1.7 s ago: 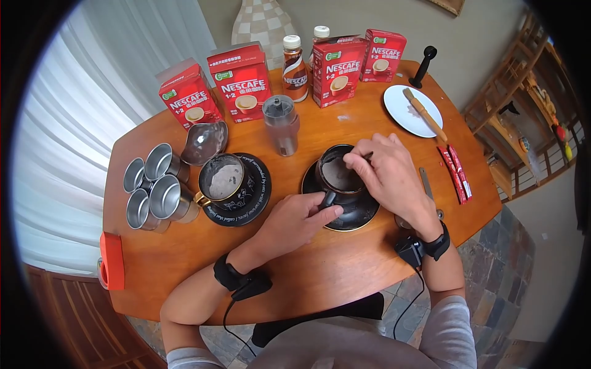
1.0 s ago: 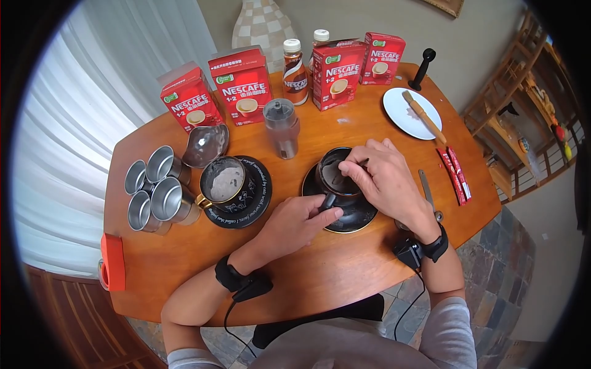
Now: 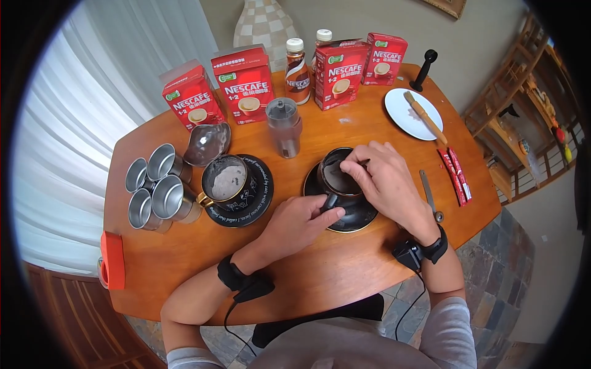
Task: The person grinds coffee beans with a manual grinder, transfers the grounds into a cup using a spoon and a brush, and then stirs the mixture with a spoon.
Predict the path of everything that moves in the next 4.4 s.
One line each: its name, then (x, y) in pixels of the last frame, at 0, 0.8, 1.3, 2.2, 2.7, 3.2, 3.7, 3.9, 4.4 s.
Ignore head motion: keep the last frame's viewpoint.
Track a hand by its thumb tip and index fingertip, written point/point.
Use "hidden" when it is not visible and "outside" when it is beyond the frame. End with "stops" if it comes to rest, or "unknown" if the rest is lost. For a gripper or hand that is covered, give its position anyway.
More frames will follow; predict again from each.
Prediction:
small dark spoon: (345, 169) (344, 167) (352, 165) (361, 159) (355, 159) (344, 170) (349, 171) (347, 173) (367, 160)
right hand: (346, 167)/(352, 167) (349, 164)/(355, 164) (353, 157)/(363, 158) (358, 155)/(363, 158) (355, 159)/(358, 161) (348, 169)/(347, 169) (348, 174)/(346, 176) (350, 172)/(352, 172) (369, 147)/(366, 155)

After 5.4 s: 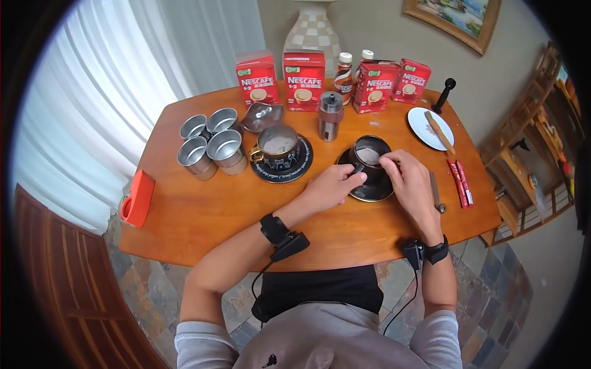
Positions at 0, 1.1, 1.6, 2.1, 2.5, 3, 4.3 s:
small dark spoon: (385, 161) (381, 149) (373, 142) (376, 153) (378, 146) (380, 144) (383, 145)
right hand: (384, 160)/(387, 160) (383, 150)/(383, 150) (377, 137)/(381, 135) (375, 154)/(375, 152) (379, 151)/(380, 148) (379, 151)/(380, 147) (381, 149)/(386, 149)

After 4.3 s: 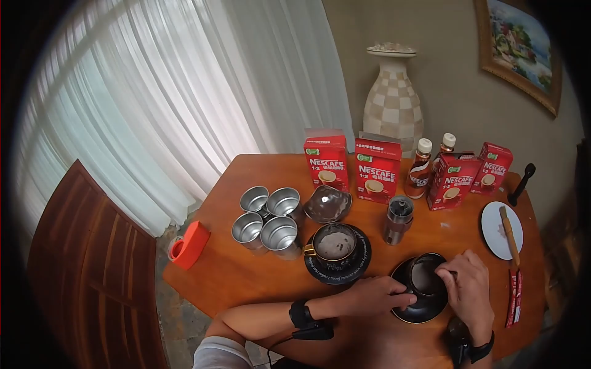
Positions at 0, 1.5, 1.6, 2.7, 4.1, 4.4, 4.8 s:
small dark spoon: (441, 272) (431, 285) (433, 276) (434, 275) (435, 274) (438, 272) (440, 271)
right hand: (438, 276)/(443, 277) (428, 282)/(430, 283) (429, 279)/(431, 280) (430, 277)/(432, 278) (433, 278)/(432, 276) stops

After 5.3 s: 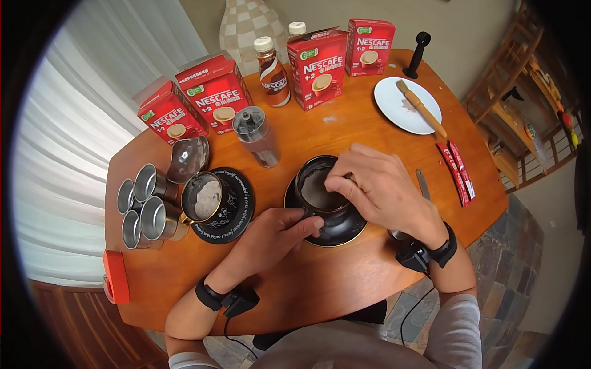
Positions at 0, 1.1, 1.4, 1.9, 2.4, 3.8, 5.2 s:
small dark spoon: (337, 179) (332, 186) (334, 178) (332, 183) (334, 194) stops
right hand: (329, 188)/(336, 183) (325, 193)/(337, 187) (326, 188)/(336, 182) (325, 193)/(329, 189) (326, 196)/(327, 196) (329, 191)/(334, 187) (325, 193)/(333, 190)

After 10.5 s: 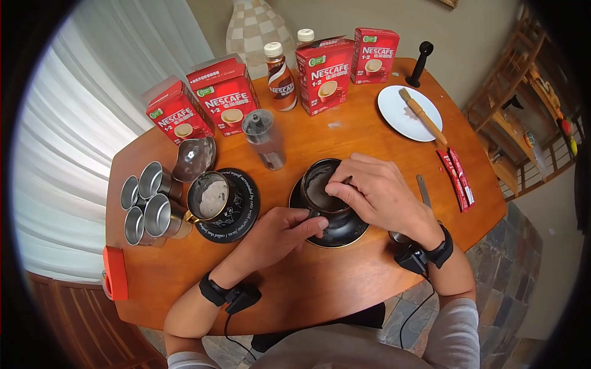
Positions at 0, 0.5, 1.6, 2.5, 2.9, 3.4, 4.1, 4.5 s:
small dark spoon: (336, 186) (335, 191) (329, 198) (334, 186) (334, 189) (333, 189) (331, 194) (330, 195)
right hand: (331, 190)/(336, 188) (329, 196)/(335, 192) (324, 206)/(332, 198) (327, 192)/(337, 187) (328, 194)/(336, 189) (327, 194)/(334, 189) (325, 199)/(332, 194) (324, 201)/(333, 196)

